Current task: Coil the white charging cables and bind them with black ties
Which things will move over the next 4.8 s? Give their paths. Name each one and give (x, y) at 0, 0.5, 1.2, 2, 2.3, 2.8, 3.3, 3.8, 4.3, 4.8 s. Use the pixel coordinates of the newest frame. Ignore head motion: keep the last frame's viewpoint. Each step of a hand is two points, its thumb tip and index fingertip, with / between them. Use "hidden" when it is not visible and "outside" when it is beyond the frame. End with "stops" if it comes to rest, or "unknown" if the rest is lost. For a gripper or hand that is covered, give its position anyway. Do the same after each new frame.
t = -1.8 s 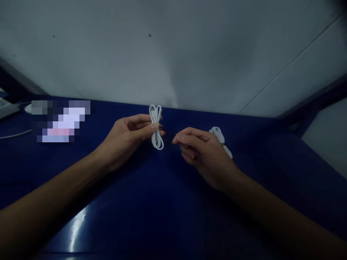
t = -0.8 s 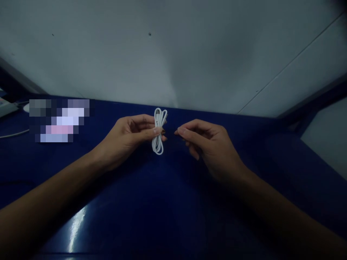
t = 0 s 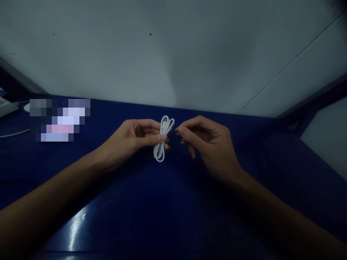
white charging cable: (163, 138) (163, 137) (160, 131) (160, 131) (161, 131) (161, 133) (160, 130) (158, 128) (159, 130) (159, 132)
left hand: (168, 139)/(173, 133) (168, 140)/(174, 129) (166, 131)/(168, 125) (167, 130)/(166, 126) (166, 131)/(167, 126) (167, 134)/(168, 128) (165, 129)/(166, 123) (165, 128)/(161, 121) (164, 130)/(163, 124) (164, 132)/(163, 127)
right hand: (178, 129)/(177, 134) (178, 128)/(180, 134) (172, 137)/(179, 145) (181, 133)/(176, 137) (178, 133)/(177, 138) (175, 128)/(175, 138) (170, 136)/(170, 149) (170, 138)/(177, 150) (176, 129)/(180, 142) (169, 138)/(169, 143)

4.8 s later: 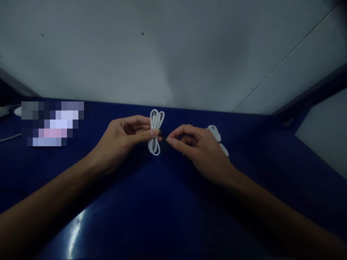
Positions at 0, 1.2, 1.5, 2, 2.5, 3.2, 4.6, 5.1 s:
white charging cable: (156, 132) (149, 124) (154, 129) (155, 130) (153, 130) (155, 133) (134, 121) (136, 126)
black twist tie: (164, 137) (166, 128) (164, 135) (165, 135) (164, 137) (164, 135) (160, 150) (162, 136)
left hand: (161, 132)/(159, 128) (157, 124)/(153, 117) (162, 128)/(158, 123) (163, 132)/(159, 125) (165, 131)/(159, 124) (162, 133)/(161, 126) (138, 115)/(141, 112) (160, 130)/(152, 135)
right hand: (166, 139)/(166, 143) (179, 131)/(180, 132) (174, 137)/(171, 138) (176, 133)/(172, 139) (176, 135)/(172, 140) (170, 141)/(167, 143) (165, 152)/(162, 155) (173, 142)/(170, 144)

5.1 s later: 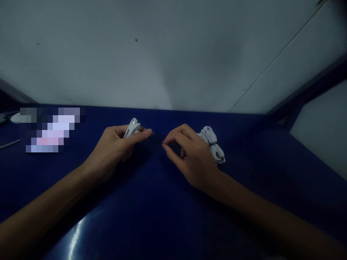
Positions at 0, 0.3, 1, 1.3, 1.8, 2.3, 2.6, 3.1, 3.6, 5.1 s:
white charging cable: (132, 130) (136, 132) (140, 139) (137, 135) (135, 130) (138, 134) (135, 131) (130, 128) (134, 132) (132, 129)
left hand: (155, 133)/(148, 138) (156, 134)/(152, 139) (162, 143)/(159, 149) (159, 136)/(154, 144) (156, 132)/(152, 136) (157, 138)/(154, 140) (158, 136)/(154, 134) (155, 134)/(152, 130) (155, 132)/(154, 140) (151, 127)/(151, 134)
right hand: (168, 144)/(165, 147) (164, 145)/(163, 134) (163, 145)/(164, 149) (166, 137)/(161, 147) (167, 132)/(161, 148) (159, 147)/(162, 151) (159, 149)/(163, 152) (158, 149)/(162, 152) (158, 144)/(164, 147) (161, 143)/(166, 150)

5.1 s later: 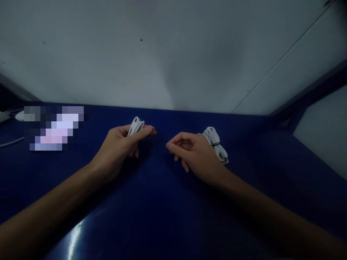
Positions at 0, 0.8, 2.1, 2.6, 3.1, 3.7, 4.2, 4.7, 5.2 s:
white charging cable: (136, 129) (161, 145) (159, 150) (160, 151) (161, 144) (159, 144) (162, 152) (169, 144) (167, 148)
left hand: (154, 127)/(154, 134) (160, 132)/(177, 136) (169, 144)/(171, 137) (165, 138)/(167, 139) (163, 134)/(161, 136) (159, 131)/(163, 137) (168, 145)/(169, 150) (165, 136)/(169, 138) (159, 140)/(167, 132)
right hand: (164, 143)/(168, 150) (170, 139)/(169, 142) (167, 141)/(165, 143) (165, 141)/(166, 142) (176, 139)/(174, 142) (168, 139)/(171, 136) (176, 132)/(167, 136) (168, 142)/(177, 130) (174, 135)/(187, 137)

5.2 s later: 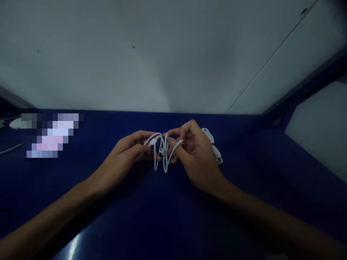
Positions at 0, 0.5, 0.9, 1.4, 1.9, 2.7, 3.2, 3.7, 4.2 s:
white charging cable: (162, 151) (161, 150) (160, 149) (160, 148) (160, 149) (155, 140) (153, 142) stops
left hand: (154, 144)/(162, 136) (161, 144)/(155, 138) (161, 146)/(155, 146) (159, 140)/(160, 143) (159, 143)/(160, 145) (148, 128)/(149, 130) (141, 121)/(143, 122) (138, 118)/(138, 120) (138, 117)/(137, 120)
right hand: (168, 138)/(180, 141) (168, 136)/(171, 131) (158, 149)/(159, 142) (169, 143)/(163, 139) (166, 152)/(165, 149) (166, 135)/(165, 139) (166, 141)/(165, 118) (173, 129)/(169, 122) (168, 141)/(165, 160)

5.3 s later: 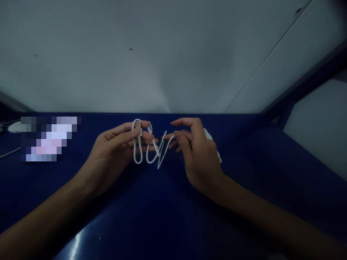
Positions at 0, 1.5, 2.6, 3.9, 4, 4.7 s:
white charging cable: (153, 145) (156, 155) (150, 138) (155, 144) (155, 144) (158, 150)
left hand: (145, 129)/(151, 125) (155, 142)/(150, 134) (131, 118)/(133, 131) (150, 131)/(158, 138) (148, 132)/(157, 138) (162, 149)/(161, 148)
right hand: (175, 130)/(171, 126) (159, 141)/(162, 148) (174, 124)/(170, 139) (162, 137)/(155, 143) (162, 136)/(156, 144) (166, 135)/(158, 138)

